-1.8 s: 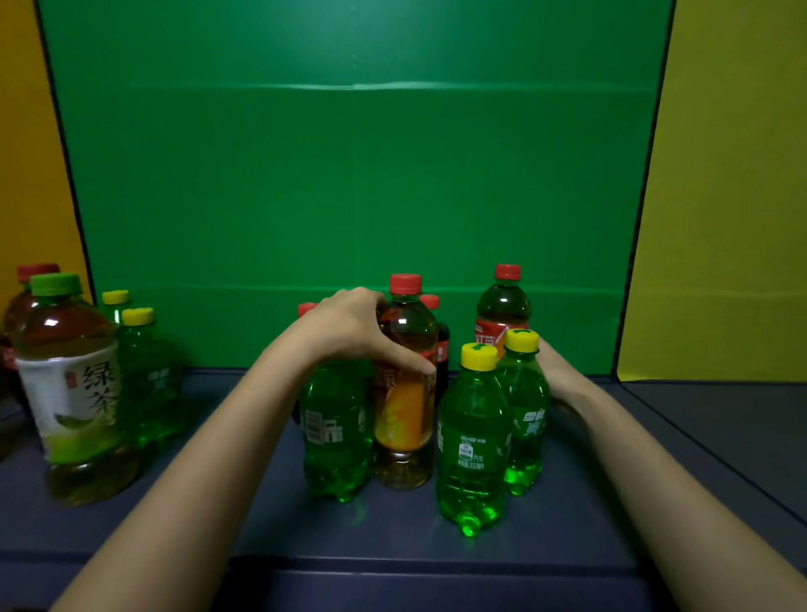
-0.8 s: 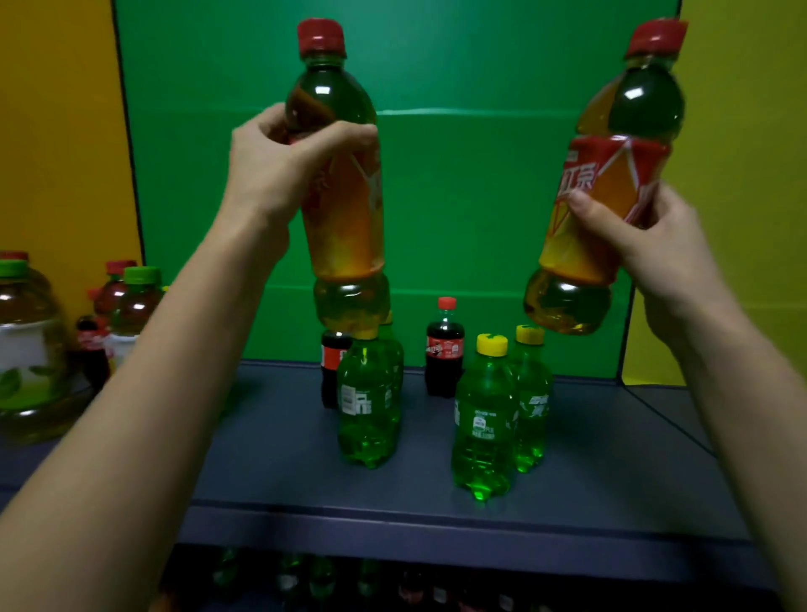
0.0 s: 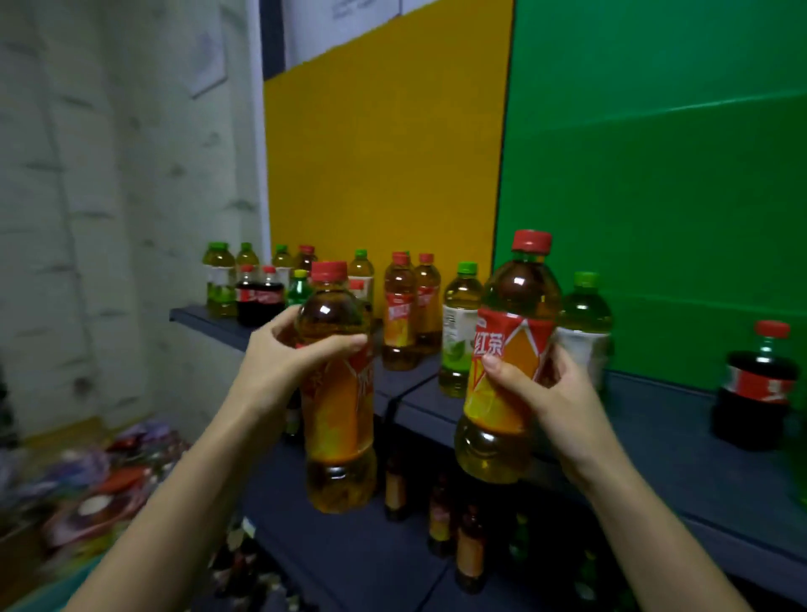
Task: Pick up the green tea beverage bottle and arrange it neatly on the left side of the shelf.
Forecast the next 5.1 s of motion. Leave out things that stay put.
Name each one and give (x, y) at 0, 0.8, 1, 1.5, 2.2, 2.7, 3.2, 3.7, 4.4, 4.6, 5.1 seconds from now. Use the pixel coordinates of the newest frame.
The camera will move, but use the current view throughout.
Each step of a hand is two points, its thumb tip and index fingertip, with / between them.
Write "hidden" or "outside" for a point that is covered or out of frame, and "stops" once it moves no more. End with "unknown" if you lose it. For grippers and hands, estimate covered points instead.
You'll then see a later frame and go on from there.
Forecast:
red-capped iced tea bottle: (337, 391) (189, 350) (201, 325) (235, 305) (268, 297) (282, 293) stops
red-capped iced tea bottle: (509, 360) (295, 327) (289, 311) (288, 301) (298, 303) (305, 302) stops
small cola bottle: hidden hidden hidden (328, 306) (328, 306) (328, 306) (328, 306) (328, 306) (350, 319) (341, 322) (380, 364)
small cola bottle: hidden hidden (357, 319) (357, 319) (357, 319) (357, 319) (357, 319) (355, 319) (354, 326) (354, 334) (378, 394)
left hand: (363, 347)/(353, 308) (191, 320)/(197, 302) (202, 302)/(208, 285) (233, 287)/(241, 270) (258, 280)/(271, 268) (273, 277)/(283, 263) (276, 277)/(273, 258) (316, 325)/(301, 290) (348, 338)/(348, 318) (336, 341)/(346, 315) (359, 397)/(389, 357)
right hand: (491, 368)/(496, 329) (263, 326)/(286, 308) (259, 311)/(281, 294) (258, 300)/(282, 288) (266, 300)/(301, 288) (270, 303)/(311, 290) (278, 302)/(313, 288) (333, 331)/(362, 309) (328, 334)/(358, 321) (327, 342)/(361, 328) (343, 396)/(395, 394)

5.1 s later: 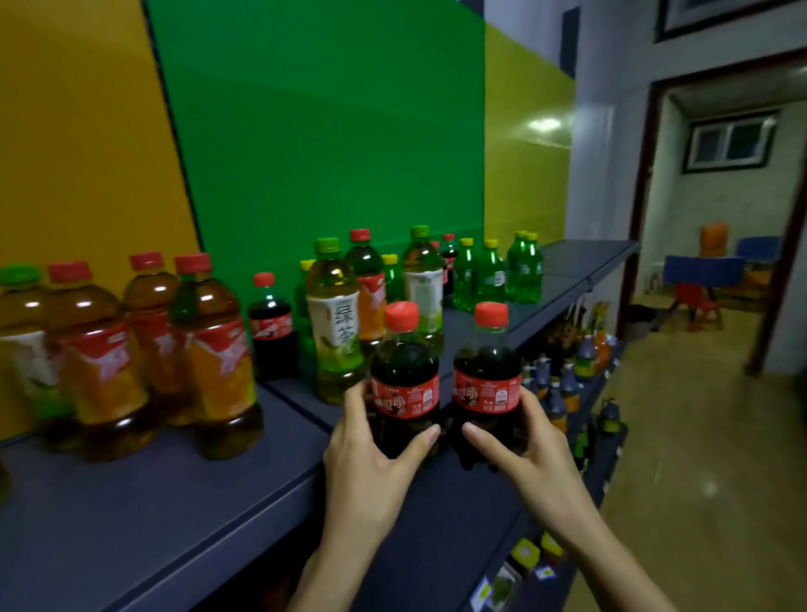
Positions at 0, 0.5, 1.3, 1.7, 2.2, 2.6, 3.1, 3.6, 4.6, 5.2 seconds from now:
small cola bottle: (405, 385) (519, 334) (456, 294) (436, 295) stops
small cola bottle: (488, 385) (603, 326) (497, 282) (457, 287) (450, 284) stops
green tea bottle: (424, 288) (424, 288) (424, 288) (424, 288) (424, 288) (424, 288) (417, 295) (423, 308) hidden hidden
green tea bottle: (334, 321) (334, 321) (334, 321) (334, 321) (334, 321) (334, 321) (326, 325) (351, 349) hidden hidden
left hand: (438, 429)/(384, 377) (553, 359)/(504, 332) (479, 306)/(448, 295) (453, 302)/(417, 290) (462, 302)/(431, 287) (446, 312)/(438, 314) (364, 341)/(323, 333) (394, 361)/(350, 355) unknown
right hand: (466, 428)/(483, 375) (598, 353)/(592, 317) (499, 302)/(491, 283) (457, 306)/(453, 283) (462, 308)/(452, 277) (465, 308)/(469, 280) (417, 326)/(421, 295) (422, 353)/(423, 325) unknown

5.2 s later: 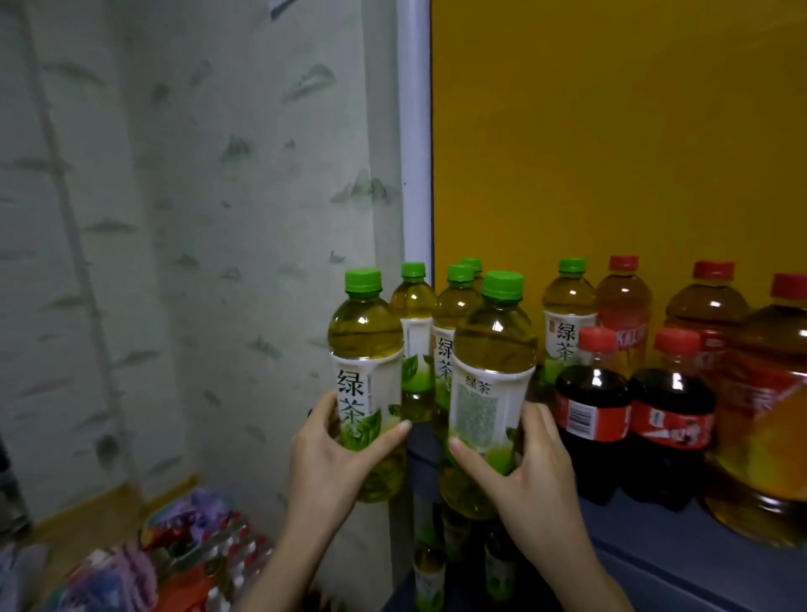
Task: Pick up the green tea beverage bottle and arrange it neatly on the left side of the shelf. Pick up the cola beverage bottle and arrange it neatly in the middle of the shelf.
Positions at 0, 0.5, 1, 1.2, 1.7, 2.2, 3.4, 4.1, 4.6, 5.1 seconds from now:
green tea bottle: (489, 394) (460, 367) (465, 348) (462, 347) (462, 347) (462, 347) hidden hidden hidden hidden
green tea bottle: (367, 385) (399, 348) (423, 333) (413, 332) (413, 332) (413, 332) hidden hidden hidden hidden
small cola bottle: (591, 414) (591, 414) (591, 414) (591, 414) (585, 409) (566, 406) hidden hidden hidden hidden
small cola bottle: (670, 419) (670, 419) (670, 419) (670, 419) (670, 419) (639, 415) hidden hidden hidden hidden
left hand: (411, 434)/(378, 397) (421, 385)/(403, 361) (439, 372)/(418, 340) (419, 359)/(391, 324) (601, 463)/(561, 367) (586, 448)/(555, 376) unknown
right hand: (449, 441)/(485, 410) (421, 400)/(460, 369) (433, 373)/(488, 344) (438, 391)/(478, 352) (662, 428)/(711, 384) (587, 436)/(656, 393) unknown

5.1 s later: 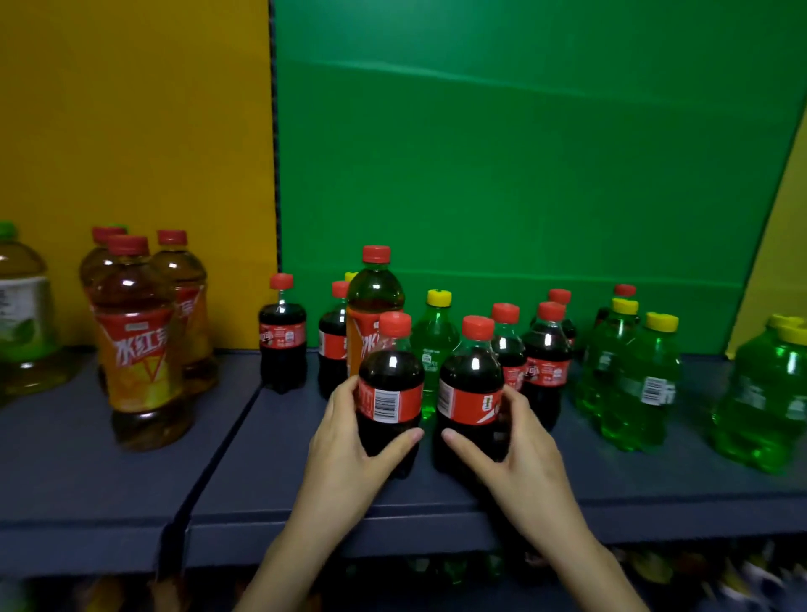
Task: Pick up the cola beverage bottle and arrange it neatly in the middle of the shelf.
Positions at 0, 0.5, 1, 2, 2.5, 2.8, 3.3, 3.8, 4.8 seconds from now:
green Sprite bottle: (351, 280) (351, 280) (351, 280) (354, 285) (355, 251) (345, 202) (386, 137) (653, 213) (624, 395)
green Sprite bottle: (435, 347) (435, 347) (437, 340) (435, 330) (448, 276) (462, 237) (550, 202) (795, 287) (692, 397)
left hand: (424, 430)/(379, 365) (317, 269)/(312, 259) (368, 282)/(359, 288) (355, 307)/(352, 300) (370, 233)/(345, 228) (344, 174)/(319, 156) (404, 104)/(385, 77) (723, 187)/(681, 146) (681, 388)/(640, 346)
right hand: (442, 436)/(484, 376) (459, 289)/(456, 273) (431, 340)/(457, 326) (432, 345)/(419, 330) (444, 265)/(440, 255) (453, 220)/(455, 209) (553, 166)/(556, 158) (800, 255)/(804, 240) (705, 390)/(722, 347)

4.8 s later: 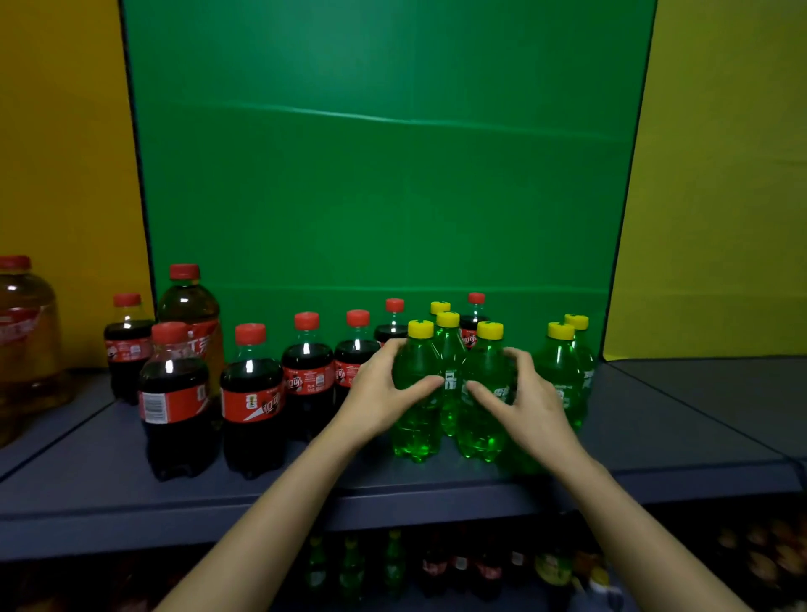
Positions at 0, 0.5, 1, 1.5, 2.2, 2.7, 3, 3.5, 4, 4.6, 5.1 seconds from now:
small cola bottle: (392, 331) (392, 331) (392, 331) (381, 338) (287, 348) stops
small cola bottle: (473, 328) (473, 328) (473, 328) (466, 325) (361, 323) (353, 330) (354, 321) stops
red-capped iced tea bottle: (192, 328) (192, 328) (192, 328) (192, 328) (192, 328) (192, 328) (192, 328) (186, 329) (184, 339) (44, 273) outside
left hand: (443, 381)/(423, 345) (417, 273)/(408, 274) (407, 318)/(408, 309) (385, 308)/(383, 303) (299, 320)/(306, 314) (302, 287)/(297, 287) (217, 217)/(215, 224) (26, 305)/(29, 310) outside outside outside
right hand: (465, 382)/(498, 344) (492, 267)/(486, 261) (472, 305)/(463, 284) (458, 298)/(457, 292) (356, 300)/(360, 298) (348, 311)/(354, 310) (314, 260)/(311, 257) (162, 311)/(177, 305) (150, 338)/(166, 313) outside/(42, 230) outside

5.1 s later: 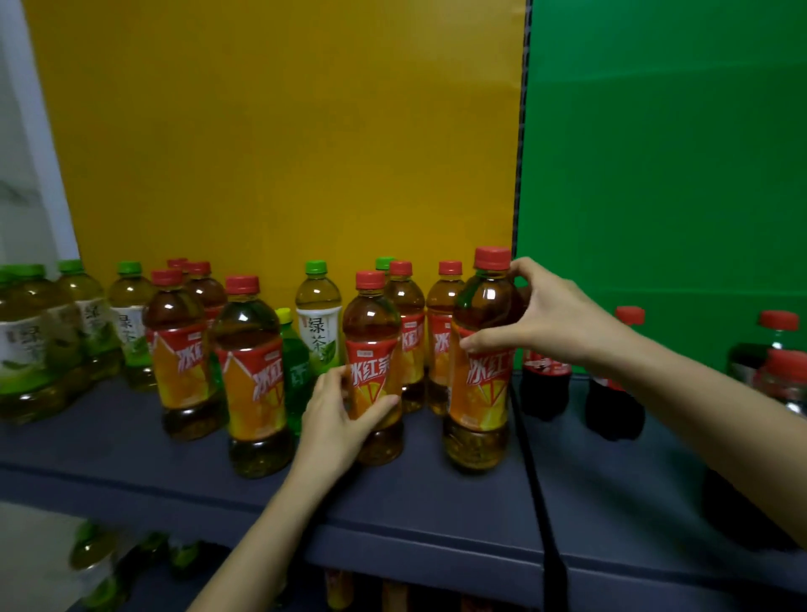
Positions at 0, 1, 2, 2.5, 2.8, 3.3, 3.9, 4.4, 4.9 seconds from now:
red-capped iced tea bottle: (483, 360) (433, 362) (433, 362) (433, 362) (433, 362) (433, 362) (433, 362) hidden hidden
green Sprite bottle: (290, 366) (290, 366) (332, 358) (329, 264) (323, 201) (442, 185) outside outside outside
green Sprite bottle: hidden hidden hidden (276, 264) (263, 212) (399, 267) hidden hidden outside
left hand: (395, 397)/(357, 361) (181, 398)/(198, 394) (252, 381)/(234, 352) (236, 294)/(219, 261) (221, 232)/(206, 208) (295, 237)/(307, 195) outside outside outside
right hand: (459, 342)/(482, 274) (315, 381)/(304, 351) (274, 375)/(300, 333) (264, 301)/(288, 265) (247, 242)/(280, 206) (367, 295)/(406, 253) unknown

